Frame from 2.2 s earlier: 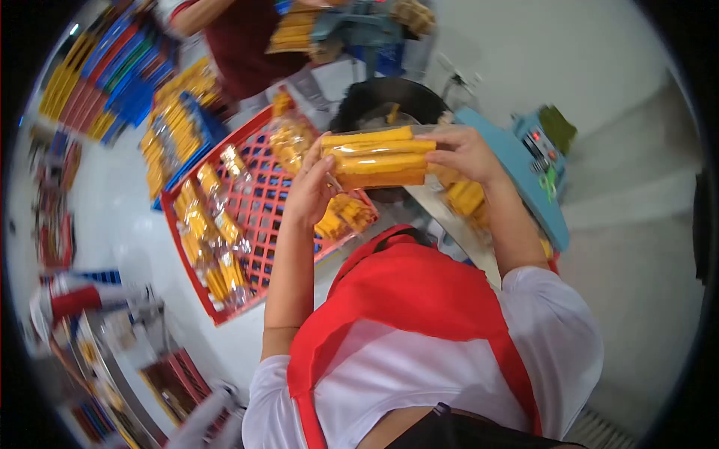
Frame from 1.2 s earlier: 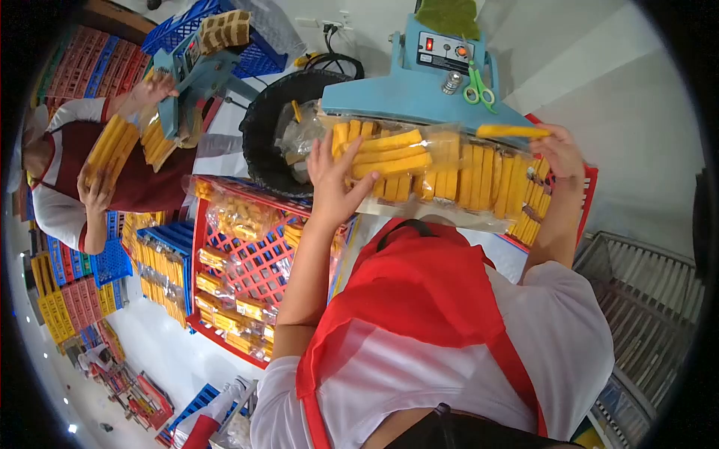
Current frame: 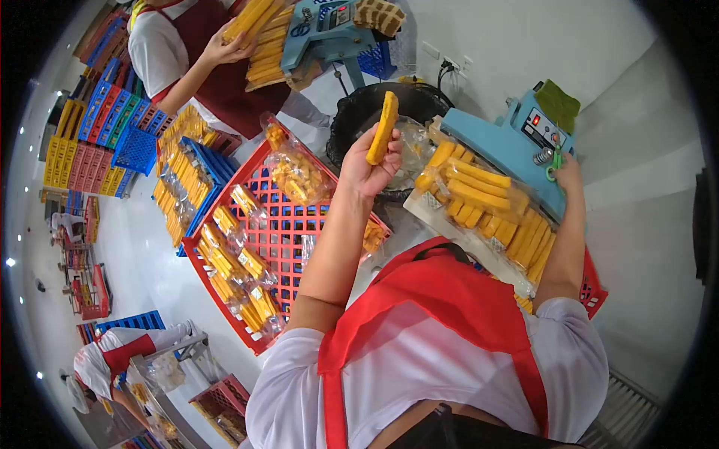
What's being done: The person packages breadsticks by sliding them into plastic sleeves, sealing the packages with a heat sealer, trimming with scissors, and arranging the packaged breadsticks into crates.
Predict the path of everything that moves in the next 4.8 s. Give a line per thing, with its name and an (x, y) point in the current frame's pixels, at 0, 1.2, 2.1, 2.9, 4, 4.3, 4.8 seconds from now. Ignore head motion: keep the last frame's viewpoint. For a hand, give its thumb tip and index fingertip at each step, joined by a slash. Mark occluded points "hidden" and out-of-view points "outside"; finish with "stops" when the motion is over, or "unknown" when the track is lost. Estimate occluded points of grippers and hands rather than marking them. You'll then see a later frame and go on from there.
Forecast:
single yellow breadstick: (383, 128) (356, 124) (342, 136) (336, 140) (387, 135) (457, 144) (493, 157)
green-handled scissors: (555, 163) (399, 137) (380, 147) (375, 151) (519, 109) (578, 169) (560, 169)
left hand: (375, 123)/(393, 119) (349, 120)/(360, 121) (337, 131)/(345, 132) (329, 136)/(340, 136) (382, 132)/(380, 117) (441, 146)/(442, 135) (480, 152)/(482, 148)
right hand: (556, 169)/(561, 149) (410, 167)/(412, 130) (396, 176)/(393, 140) (391, 178)/(391, 141) (511, 143)/(524, 115) (574, 180)/(586, 169) (543, 161)/(538, 150)

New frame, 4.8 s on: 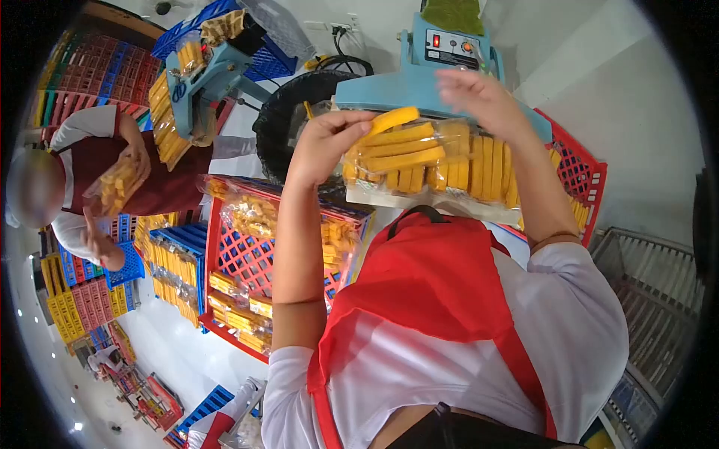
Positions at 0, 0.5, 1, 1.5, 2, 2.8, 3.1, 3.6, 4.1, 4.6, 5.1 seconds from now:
clear bag of breadsticks: (402, 147) (402, 147) (402, 147) (386, 142) (310, 176) (243, 221) (235, 235) (252, 229) (249, 233) (253, 272) (340, 315)
single yellow breadstick: (388, 121) (516, 124) (458, 138) (391, 123) (299, 162) hidden hidden hidden hidden hidden hidden
left hand: (367, 126)/(371, 118) (352, 148)/(343, 124) (375, 178)/(361, 127) (345, 151)/(323, 110) (247, 177)/(260, 147) (233, 230)/(250, 205) (265, 235)/(202, 244) (208, 246)/(218, 223) (213, 252)/(223, 229) (231, 290)/(230, 268) (339, 334)/(339, 319)
right hand: (447, 91)/(438, 81) (545, 128)/(543, 125) (491, 132)/(487, 130) (444, 123)/(436, 123) (362, 160)/(330, 134) (216, 236)/(224, 227) (193, 262)/(198, 245) (189, 222)/(196, 212) (198, 243)/(217, 241) (191, 269)/(180, 244) (315, 318)/(311, 313)

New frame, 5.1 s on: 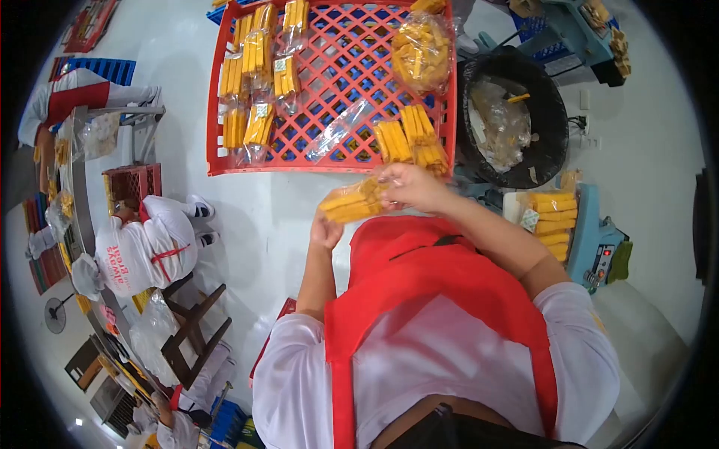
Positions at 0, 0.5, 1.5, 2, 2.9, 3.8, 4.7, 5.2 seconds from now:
clear bag of breadsticks: (355, 201) (367, 155) stops
clear bag of breadsticks with white label: (285, 76) (285, 76) (286, 76) (290, 75) (362, 32) (441, 90) (429, 163) (425, 161)
left hand: (318, 201)/(335, 192) (290, 188)/(295, 191) (297, 95)/(274, 92) (294, 98)/(290, 102) (425, 76)/(430, 74) (377, 93)/(405, 81) (363, 134)/(417, 97) (366, 130)/(413, 104)
right hand: (383, 196)/(377, 183) (370, 185)/(373, 181) (391, 194)/(389, 184) (392, 189)/(390, 182) (465, 87)/(476, 70) (538, 118)/(512, 102) (502, 281)/(492, 252) (486, 237)/(492, 219)

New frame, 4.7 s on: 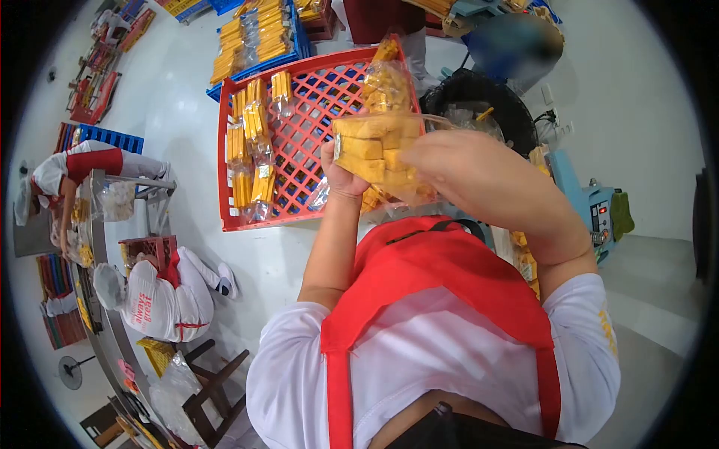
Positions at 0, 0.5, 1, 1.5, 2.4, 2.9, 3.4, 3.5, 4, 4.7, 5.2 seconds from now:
clear bag of breadsticks with white label: (376, 146) (379, 150) (389, 149) (395, 157) (416, 157) (405, 153) (404, 155) (407, 154) (405, 154) (406, 160) (407, 164)
single yellow breadstick: hidden hidden hidden hidden (456, 151) (490, 155) (493, 165) (495, 157) (480, 168) (467, 182) (460, 185)
left hand: (331, 143)/(365, 113) (334, 142)/(364, 119) (342, 141)/(387, 126) (348, 143)/(388, 127) (364, 141)/(406, 124) (341, 145)/(389, 128) (348, 135)/(377, 122) (349, 136)/(379, 122) (354, 132)/(373, 114) (357, 134)/(372, 116) (353, 136)/(378, 119)
right hand: (433, 181)/(414, 162) (421, 170)/(423, 158) (420, 169)/(433, 150) (438, 173)/(442, 164) (479, 190)/(469, 168) (569, 188)/(561, 155) (546, 187)/(543, 165) (543, 179)/(541, 159) (534, 177)/(523, 169) (512, 211)/(504, 189) (508, 214)/(498, 195)

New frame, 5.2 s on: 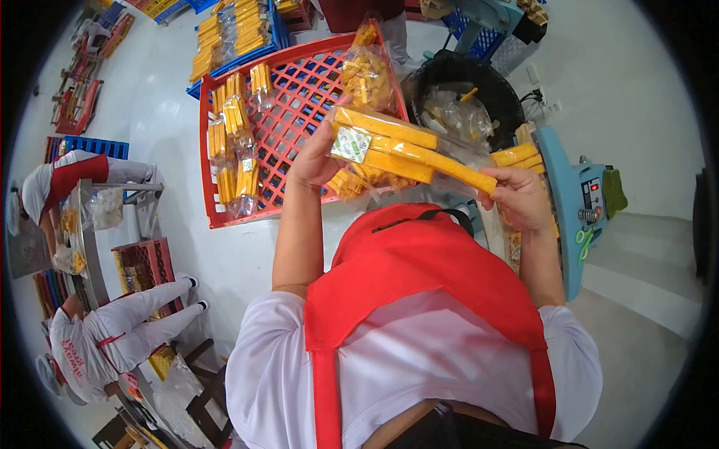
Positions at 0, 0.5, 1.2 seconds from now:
clear bag of breadsticks with white label: (384, 145) (389, 148) (416, 138)
single yellow breadstick: (440, 163) (438, 160) (442, 122)
left hand: (325, 119)/(352, 101) (336, 120)/(365, 110) (362, 117)/(404, 117)
right hand: (493, 192)/(481, 172) (485, 182)/(474, 166) (469, 123)/(452, 121)

